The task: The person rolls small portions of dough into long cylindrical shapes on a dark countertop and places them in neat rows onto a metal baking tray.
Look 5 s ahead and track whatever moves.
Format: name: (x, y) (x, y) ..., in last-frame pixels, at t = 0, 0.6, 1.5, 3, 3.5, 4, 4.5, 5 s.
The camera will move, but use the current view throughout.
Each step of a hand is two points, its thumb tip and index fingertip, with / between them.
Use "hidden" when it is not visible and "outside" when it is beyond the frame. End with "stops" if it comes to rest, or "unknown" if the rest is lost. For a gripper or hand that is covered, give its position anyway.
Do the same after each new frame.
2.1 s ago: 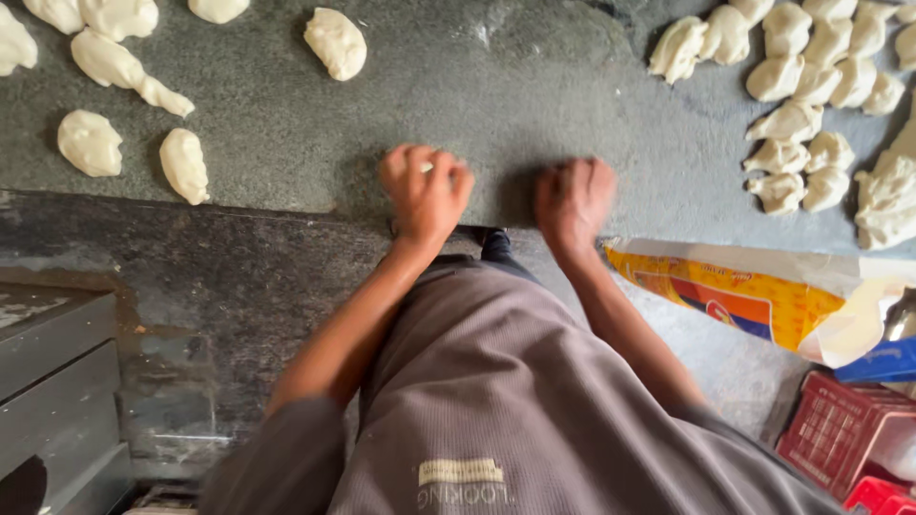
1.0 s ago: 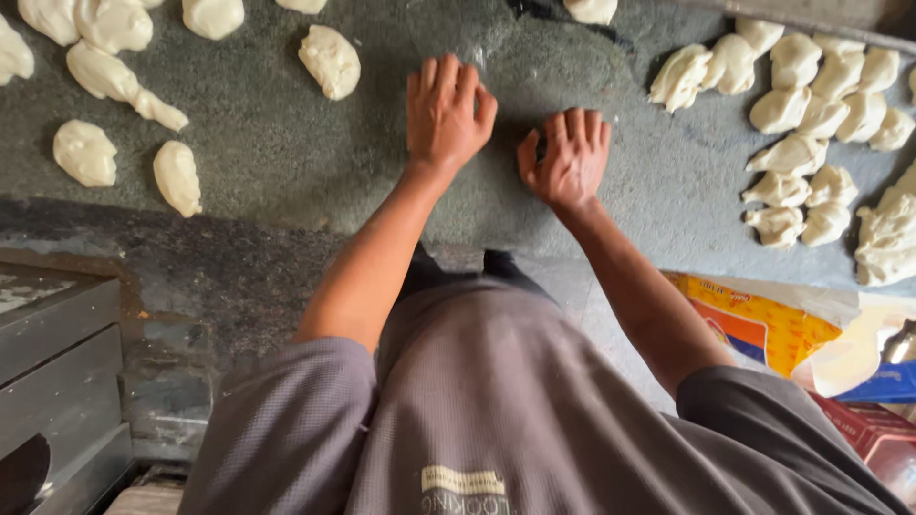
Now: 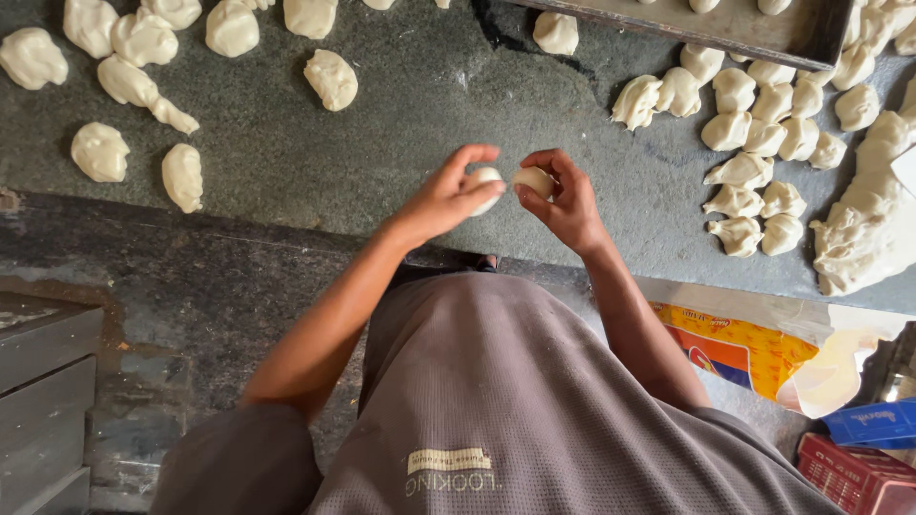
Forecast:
small dough piece: (484, 189) (335, 185) hidden (393, 211) (388, 148) (408, 102) (403, 151) (383, 192)
small dough piece: (534, 182) (594, 206) hidden (530, 224) (506, 165) (499, 119) (508, 163) (510, 201)
left hand: (496, 188)/(492, 170) (380, 174)/(365, 179) (425, 196)/(417, 197) (445, 219)/(421, 168) (424, 127)/(410, 84) (452, 34)/outside (452, 127)/(452, 84) (417, 209)/(412, 167)
right hand: (518, 191)/(526, 165) (567, 209)/(582, 192) (533, 214)/(548, 207) (480, 234)/(489, 189) (475, 133)/(483, 91) (463, 60)/(469, 42) (472, 138)/(476, 97) (483, 217)/(491, 173)

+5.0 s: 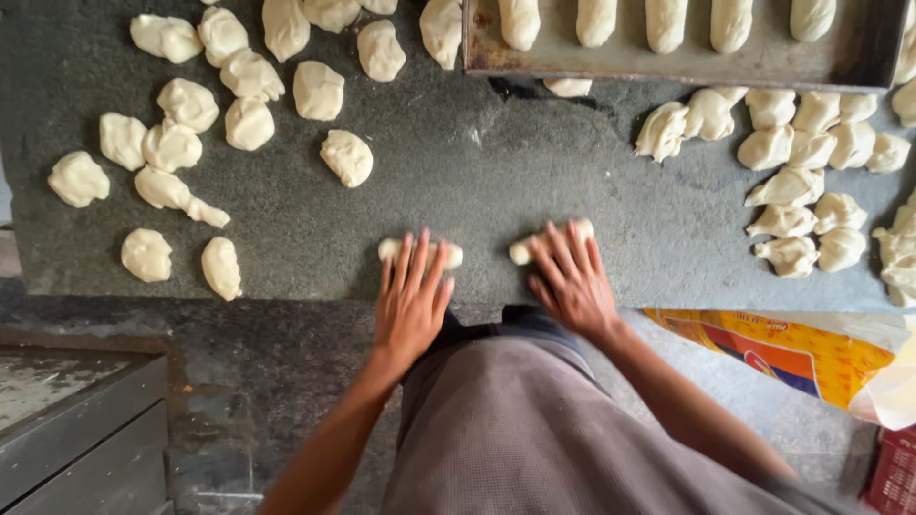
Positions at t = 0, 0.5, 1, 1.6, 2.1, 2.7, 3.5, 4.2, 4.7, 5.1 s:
small dough piece: (419, 253) (433, 133) (423, 109) (469, 126) (538, 156) outside outside stops
small dough piece: (551, 242) (509, 138) (517, 119) outside outside stops
left hand: (455, 268)/(445, 226) (457, 48)/(429, 5) (403, 132)/(397, 63) (477, 145)/(493, 73) (562, 185)/(590, 127) outside outside outside (746, 13)/outside (711, 117)/(707, 62)
right hand: (524, 266)/(528, 219) (499, 71)/(500, 46) (555, 149)/(544, 111) outside (720, 63)/(711, 24) (801, 81)/(843, 47) outside outside (903, 184)/(892, 192) outside

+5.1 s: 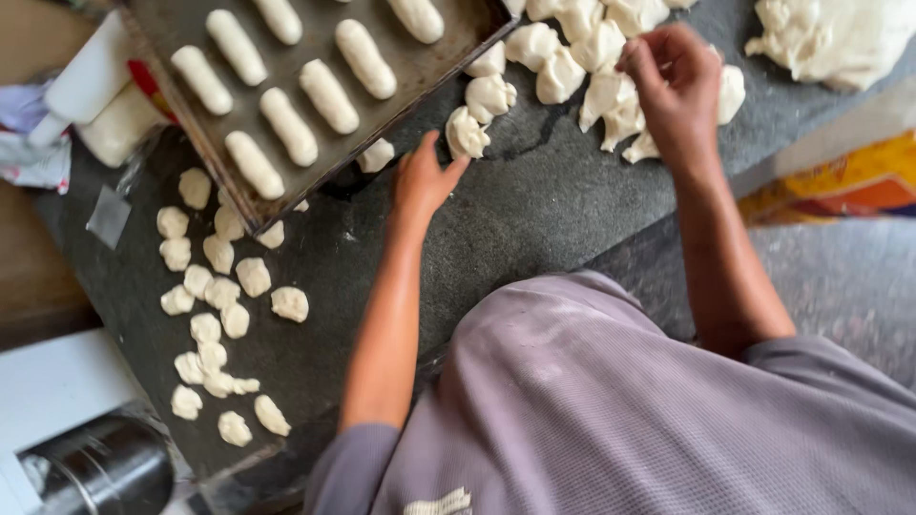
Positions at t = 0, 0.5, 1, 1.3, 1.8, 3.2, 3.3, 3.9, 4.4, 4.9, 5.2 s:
small dough piece: (465, 133) (483, 203) (366, 371) (333, 395) (335, 385) (360, 344) (365, 341) (439, 340) (384, 339) (337, 338) (354, 335)
small dough piece: (490, 97) (500, 100) (487, 180) (569, 222) (535, 237) (479, 254) (480, 261) (458, 302) (464, 266) (471, 230) (462, 242)
left hand: (464, 154)/(431, 125) (477, 214)/(465, 202) (341, 386)/(329, 384) (312, 402)/(307, 408) (313, 382)/(311, 386) (342, 346)/(330, 350) (352, 350)/(337, 353) (400, 343)/(415, 339) (323, 339)/(318, 345) (331, 344)/(328, 353) (353, 328)/(346, 333)
right hand: (628, 45)/(626, 47) (504, 114)/(521, 93) (475, 202)/(470, 179) (527, 227)/(531, 217) (498, 255)/(499, 254) (438, 274)/(434, 267) (443, 284)/(434, 274) (428, 342)/(416, 327) (448, 282)/(446, 266) (439, 270)/(442, 272) (425, 289)/(423, 291)

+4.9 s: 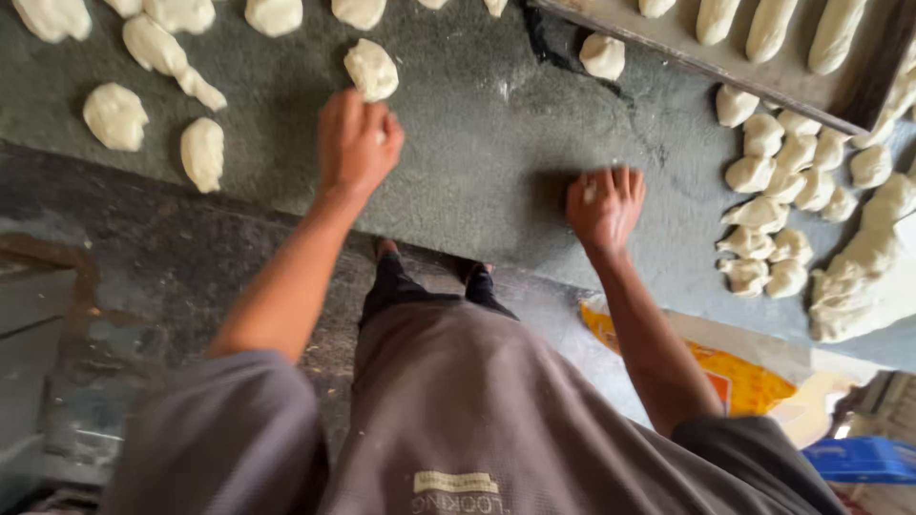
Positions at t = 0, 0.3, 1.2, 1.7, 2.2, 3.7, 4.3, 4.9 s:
small dough piece: (375, 136) (412, 158) (527, 228) (372, 192) (394, 209) (460, 194) hidden hidden
small dough piece: (590, 193) (583, 198) (561, 214) (645, 258) (579, 262) (530, 217) (613, 242) (605, 224)
left hand: (404, 144)/(393, 148) (442, 157)/(436, 154) (543, 221)/(538, 202) (423, 194)/(402, 192) (417, 190)/(407, 188) (476, 210)/(470, 177) (401, 178)/(391, 169) (350, 141)/(337, 149)
right hand: (567, 200)/(572, 205) (552, 203)/(554, 204) (537, 227)/(560, 200) (613, 260)/(635, 253) (574, 226)/(581, 228) (512, 227)/(518, 210) (609, 237)/(614, 229) (611, 217)/(620, 216)

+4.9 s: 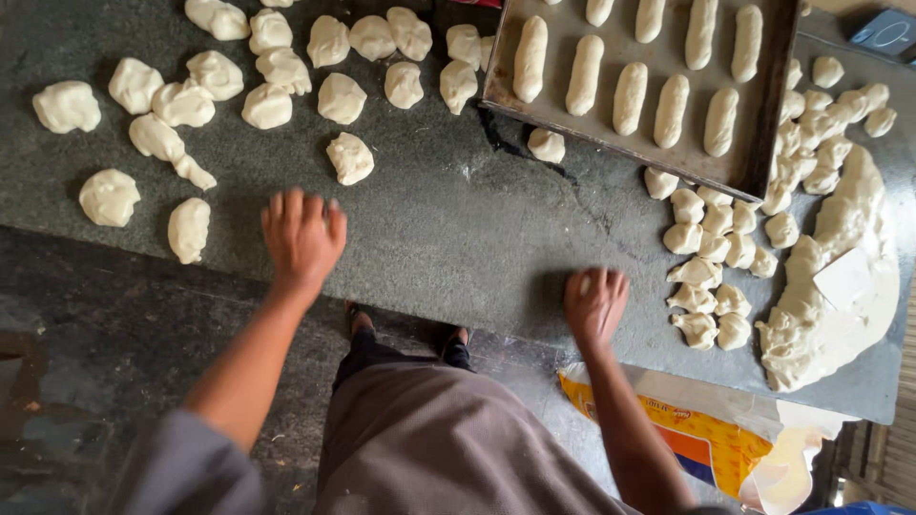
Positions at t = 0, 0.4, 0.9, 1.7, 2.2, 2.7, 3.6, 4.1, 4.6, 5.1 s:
small dough piece: hidden hidden (382, 241) (462, 288) (436, 287) (412, 285) (391, 252) (406, 201) (391, 222) (362, 270)
small dough piece: (567, 281) (562, 270) (515, 286) (497, 279) (506, 299) (513, 317) (511, 286) (506, 240) (523, 264) (515, 300)
left hand: (338, 209)/(326, 216) (396, 215)/(384, 214) (402, 222)/(393, 226) (488, 280)/(475, 278) (415, 253)/(406, 251) (421, 284)/(412, 285) (438, 255)/(416, 211) (454, 144)/(445, 106) (440, 193)/(437, 159) (396, 288)/(402, 253)
right hand: (572, 275)/(580, 274) (540, 262)/(544, 263) (508, 258)/(515, 256) (477, 290)/(485, 269) (512, 297)/(530, 287) (498, 324)/(518, 310) (486, 272)/(520, 237) (471, 179)/(499, 157) (469, 239)/(489, 206) (484, 299)/(490, 264)

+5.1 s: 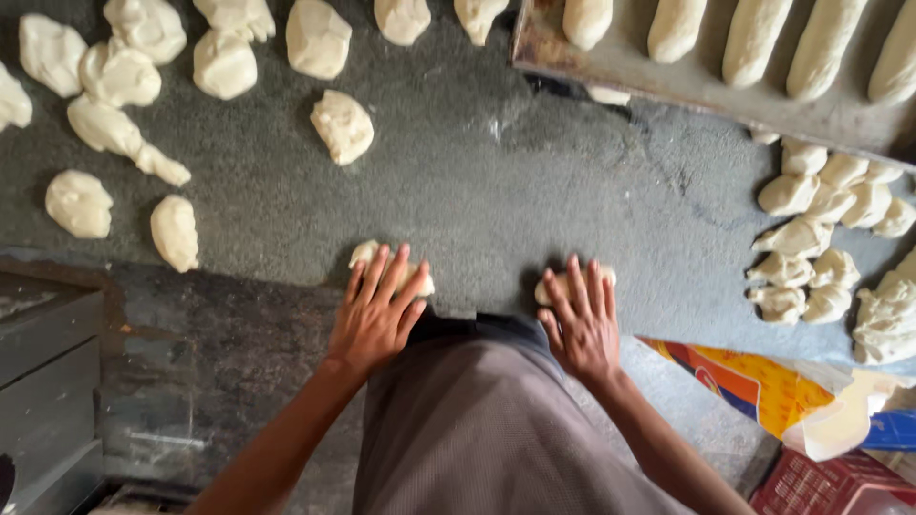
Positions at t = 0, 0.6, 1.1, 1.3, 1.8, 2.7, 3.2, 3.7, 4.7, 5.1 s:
small dough piece: (391, 269) (420, 197) (425, 190) (429, 186) (425, 198) (370, 143) (367, 185) (356, 188) outside outside
small dough piece: (574, 285) (565, 223) (555, 191) (557, 177) (560, 214) (537, 147) outside outside stops
left hand: (432, 287)/(436, 243) (475, 201)/(469, 148) (494, 110)/(497, 55) (488, 138)/(486, 86) (496, 139)/(493, 80) (372, 154)/(383, 93) (375, 203)/(374, 141) (367, 215)/(388, 165) outside outside
right hand: (536, 291)/(544, 247) (518, 199)/(536, 151) (521, 122)/(538, 85) (515, 118)/(533, 79) (513, 182)/(528, 132) (544, 165)/(550, 126) unknown

